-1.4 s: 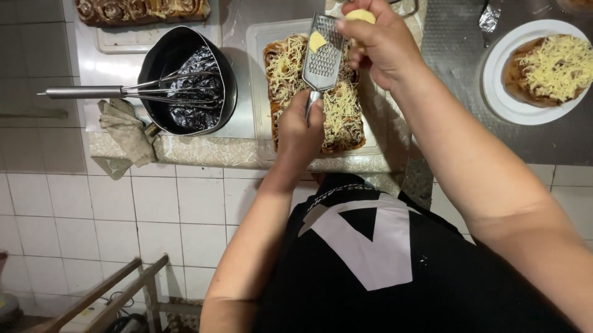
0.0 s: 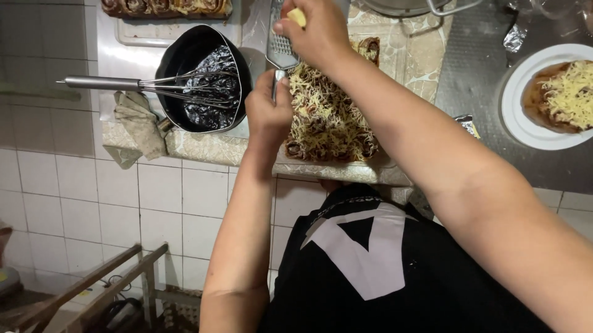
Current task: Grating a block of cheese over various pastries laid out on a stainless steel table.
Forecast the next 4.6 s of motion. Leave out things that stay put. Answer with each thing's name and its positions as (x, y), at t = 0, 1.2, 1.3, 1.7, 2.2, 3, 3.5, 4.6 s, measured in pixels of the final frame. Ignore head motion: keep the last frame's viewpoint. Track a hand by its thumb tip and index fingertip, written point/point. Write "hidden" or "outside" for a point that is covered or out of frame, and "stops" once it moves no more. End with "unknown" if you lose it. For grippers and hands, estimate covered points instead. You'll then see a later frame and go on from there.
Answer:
metal hand grater: (282, 46) (296, 136) (293, 141) (299, 148) (309, 141) (304, 146) (297, 158) (144, 111)
block of yellow cheese: (296, 18) (316, 130) (316, 125) (322, 130) (328, 126) (341, 123) hidden (349, 135)
left hand: (286, 82)/(291, 77) (294, 175)/(297, 174) (292, 182)/(296, 178) (296, 184)/(299, 180) (304, 178)/(307, 173) (280, 181)/(280, 173) (266, 187)/(273, 172) (129, 165)/(138, 143)
right hand: (275, 23)/(281, 22) (297, 143)/(306, 124) (294, 146)/(306, 124) (299, 137)/(309, 133) (302, 139)/(316, 120) (321, 126)/(321, 115) (335, 146)/(303, 133) (348, 123)/(356, 112)

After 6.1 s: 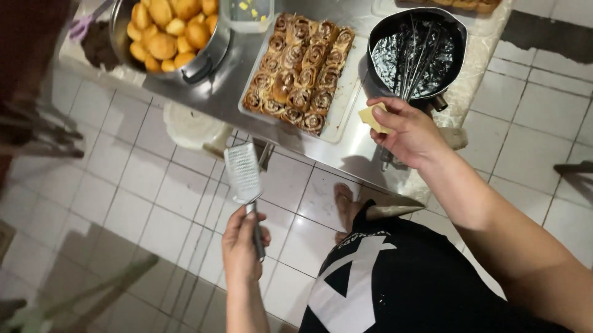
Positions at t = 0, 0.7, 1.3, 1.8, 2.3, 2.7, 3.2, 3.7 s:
metal hand grater: (244, 180) (298, 64) (303, 31) (307, 22) (316, 19) (324, 25) (328, 32) (330, 48)
block of yellow cheese: (374, 117) (343, 71) hidden hidden (346, 19) (352, 26) (339, 58) (339, 78)
left hand: (252, 215)/(252, 208) (276, 79)/(281, 76) (276, 39)/(284, 40) (278, 29)/(288, 28) (288, 28)/(297, 27) (298, 36)/(306, 39) (305, 43)/(311, 47) (304, 62)/(311, 63)
right hand: (375, 112)/(374, 105) (315, 37)/(326, 20) (296, 4)/outside outside outside outside (322, 15)/(331, 12) (316, 39)/(326, 34)

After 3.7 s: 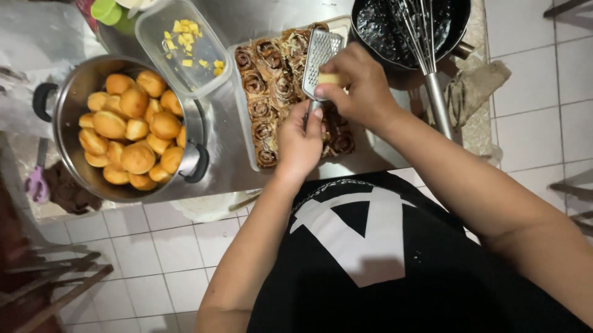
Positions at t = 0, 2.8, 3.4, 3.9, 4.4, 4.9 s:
metal hand grater: (321, 68) (196, 133) (267, 124) (324, 117) (325, 116) (326, 128)
block of yellow cheese: (331, 80) (197, 146) (273, 126) (335, 109) (341, 110) (347, 110)
beige cloth rag: (474, 91) (440, 191) (589, 247) hidden hidden hidden
right hand: (318, 82)/(325, 70) (449, 186)/(471, 190) outside (572, 285)/outside (347, 127)/(352, 112) (344, 126)/(351, 110)

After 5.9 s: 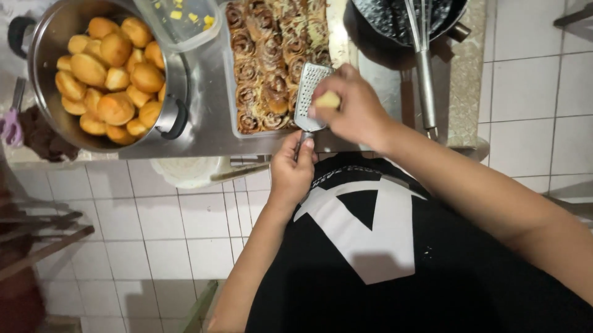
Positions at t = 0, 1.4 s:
metal hand grater: (311, 102) (233, 34)
block of yellow cheese: (326, 101) (237, 40)
left hand: (309, 141)/(311, 132) (226, 70)/(231, 68)
right hand: (309, 112)/(313, 103) (222, 33)/(221, 25)

